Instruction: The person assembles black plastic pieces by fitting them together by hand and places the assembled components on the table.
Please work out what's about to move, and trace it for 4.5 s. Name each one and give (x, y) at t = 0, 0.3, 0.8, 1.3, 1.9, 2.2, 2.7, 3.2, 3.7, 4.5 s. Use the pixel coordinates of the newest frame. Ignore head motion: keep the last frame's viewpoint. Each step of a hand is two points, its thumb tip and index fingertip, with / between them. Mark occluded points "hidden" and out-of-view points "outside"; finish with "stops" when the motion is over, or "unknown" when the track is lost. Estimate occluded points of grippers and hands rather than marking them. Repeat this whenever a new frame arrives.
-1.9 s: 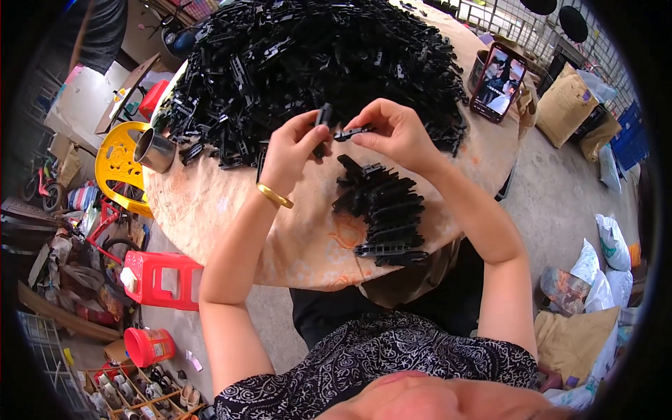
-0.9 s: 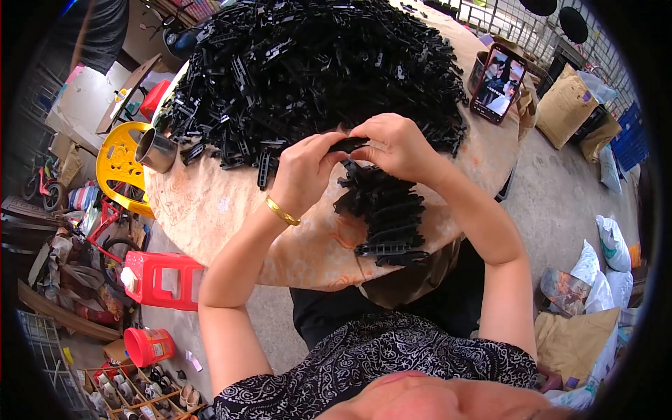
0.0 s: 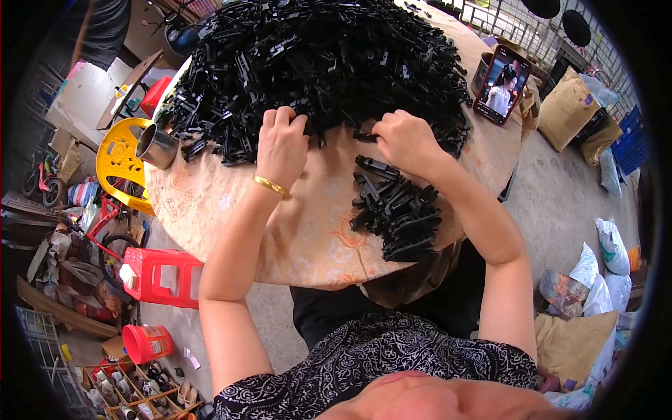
black plastic clip piece: (364, 136) (356, 126) (347, 127) (340, 138) (353, 140) (353, 142) (356, 144) (353, 161) (334, 171) (334, 171)
left hand: (302, 136)/(304, 117) (300, 132)/(301, 128) (329, 127)/(330, 125) (338, 144)/(336, 115) (339, 150)/(341, 121) (342, 151)/(345, 123) (344, 154)/(349, 129) (354, 170)/(356, 150) (305, 136)/(317, 123) (321, 119)/(316, 107)
right hand: (380, 137)/(381, 134) (376, 125)/(369, 121) (367, 129)/(353, 125) (370, 134)/(360, 130) (358, 154)/(359, 129) (356, 159)/(355, 133) (360, 162)/(358, 136) (381, 123)/(371, 112) (389, 132)/(382, 125) (355, 151)/(350, 140)

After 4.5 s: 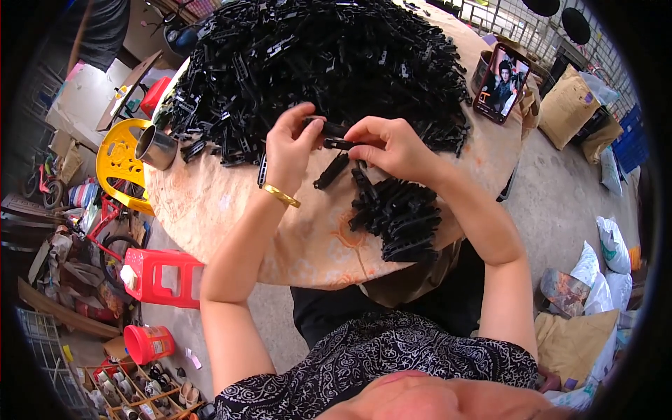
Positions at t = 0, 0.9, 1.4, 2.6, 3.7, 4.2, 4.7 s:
black plastic clip piece: (336, 142) (347, 142) (358, 166) hidden hidden hidden hidden
black plastic clip piece: hidden hidden hidden (331, 137) (357, 160) (371, 185) hidden
black plastic clip piece: hidden hidden hidden hidden (282, 162) (321, 139) hidden
left hand: (318, 120)/(313, 107) (337, 153)/(339, 129) (355, 179)/(356, 159) (334, 147)/(327, 129) (269, 178)/(276, 152) (325, 141)/(312, 131) (280, 206)/(290, 180)
right hand: (352, 151)/(348, 141) (357, 156)/(354, 132) (357, 135)/(356, 139) (352, 142)/(347, 131) (361, 166)/(362, 151) (352, 164)/(349, 141) (349, 174)/(336, 162)

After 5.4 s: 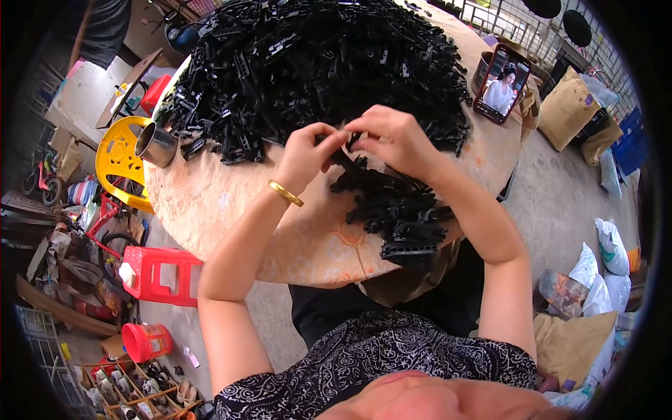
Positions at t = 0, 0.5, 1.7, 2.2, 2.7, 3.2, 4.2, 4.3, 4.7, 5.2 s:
black plastic clip piece: (338, 147) (339, 130) (347, 141) (344, 143) (375, 195) (375, 191) hidden hidden hidden hidden
black plastic clip piece: hidden hidden hidden hidden hidden (310, 139) (309, 116) (321, 120) (326, 132) (343, 138)
left hand: (345, 142)/(340, 142) (314, 123)/(325, 120) (348, 147)/(342, 127) (337, 153)/(334, 131) (369, 197)/(377, 181) (298, 146)/(307, 133) (291, 121)/(296, 109) (299, 125)/(305, 111) (330, 141)/(326, 122) (332, 148)/(332, 123)
right hand: (358, 144)/(351, 128) (365, 127)/(358, 122) (356, 155)/(356, 131) (354, 154)/(355, 137) (383, 108)/(383, 102) (358, 139)/(351, 125) (343, 134)/(341, 129) (346, 130)/(341, 121) (349, 131)/(342, 126) (350, 153)/(348, 128)

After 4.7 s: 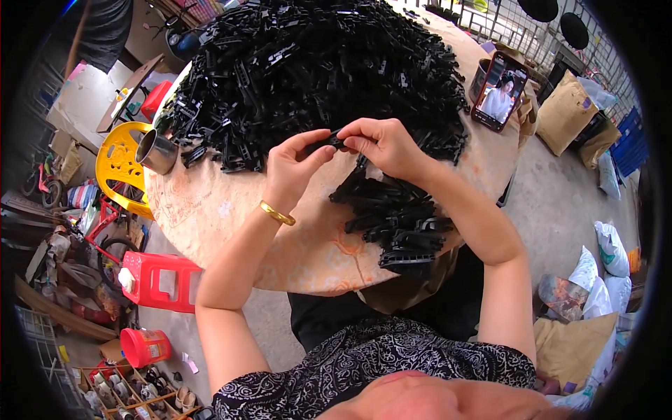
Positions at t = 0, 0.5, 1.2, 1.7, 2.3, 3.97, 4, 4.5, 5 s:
bunch of assembled black plastic clips: (396, 218) (396, 218) (396, 218) (396, 218) (396, 218) (393, 221) (395, 221) (425, 254) (424, 281)
black plastic clip piece: (326, 142) (342, 147) (362, 200) (371, 202) (371, 202) hidden hidden hidden hidden
black plastic clip piece: hidden hidden (289, 160) (316, 145) (322, 145) hidden hidden hidden hidden
left hand: (329, 151)/(326, 131) (331, 157)/(331, 133) (369, 208)/(374, 192) (300, 128)/(312, 127) (318, 138)/(327, 130) (358, 186)/(355, 154) (364, 195)/(360, 158) (405, 304)/(432, 243) (403, 322)/(422, 304)
right hand: (348, 141)/(341, 136) (349, 163)/(347, 138) (378, 147)/(365, 138) (353, 140)/(335, 127) (353, 132)/(352, 114) (384, 225)/(369, 162) (385, 242)/(372, 175) (423, 295)/(413, 268) (430, 307)/(429, 296)

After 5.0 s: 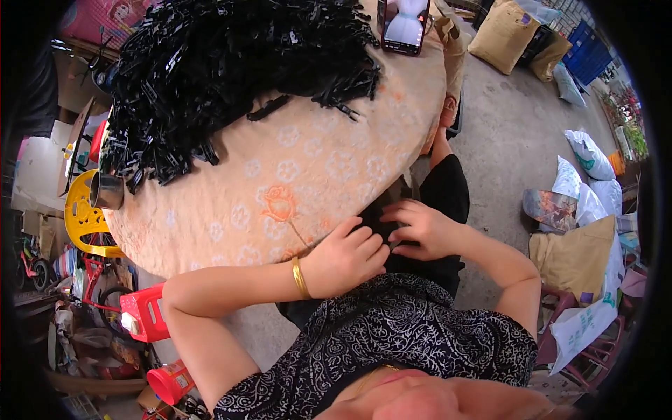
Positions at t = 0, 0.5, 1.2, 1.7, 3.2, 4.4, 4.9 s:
black plastic clip piece: hidden hidden hidden (229, 123) (246, 121) (293, 167) (293, 167)
left hand: (372, 274)/(385, 251) (285, 119)/(268, 88) (248, 143)/(244, 122) (250, 123)/(246, 115) (258, 136)/(251, 115) (238, 122)/(241, 119) (224, 114)/(244, 115)
right hand: (399, 251)/(394, 240) (374, 77)/(384, 40) (291, 126)/(294, 95) (247, 81)/(260, 73) (274, 126)/(261, 109) (311, 125)/(312, 114) (300, 115)/(286, 103)

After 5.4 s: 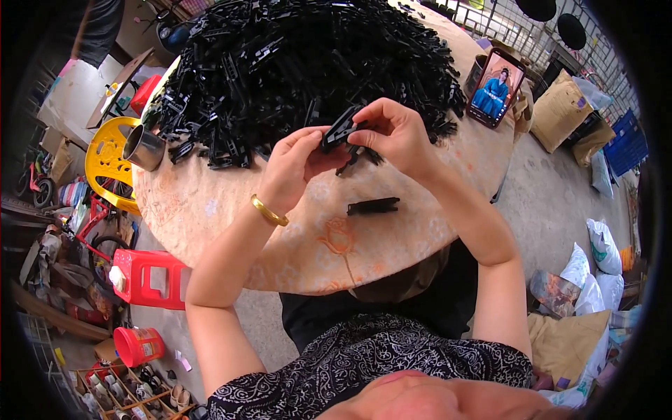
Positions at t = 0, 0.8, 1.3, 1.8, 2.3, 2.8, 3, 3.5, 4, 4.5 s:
black plastic clip piece: (339, 129) (346, 143) (372, 191) (386, 196) stops
black plastic clip piece: hidden hidden hidden (345, 132) (335, 139) (344, 139) (346, 141) (359, 192) stops
black plastic clip piece: hidden hidden hidden hidden hidden hidden hidden (395, 150) (357, 128) (340, 135)
black plastic clip piece: hidden hidden hidden hidden hidden hidden hidden hidden (295, 131) (321, 125)
left hand: (316, 128)/(335, 126) (336, 155)/(331, 137) (360, 192)/(352, 178) (337, 150)/(328, 123) (339, 146)/(336, 131) (333, 148)/(333, 128) (338, 152)/(337, 130) (345, 154)/(332, 151) (298, 136)/(291, 127) (326, 140)/(328, 129)
right hand: (352, 136)/(355, 122) (356, 157)/(353, 132) (375, 128)/(381, 129) (371, 140)/(371, 131) (357, 148)/(352, 137) (353, 153)/(352, 128) (354, 153)/(352, 134) (389, 160)/(398, 149) (357, 136)/(350, 121) (345, 138)/(343, 128)

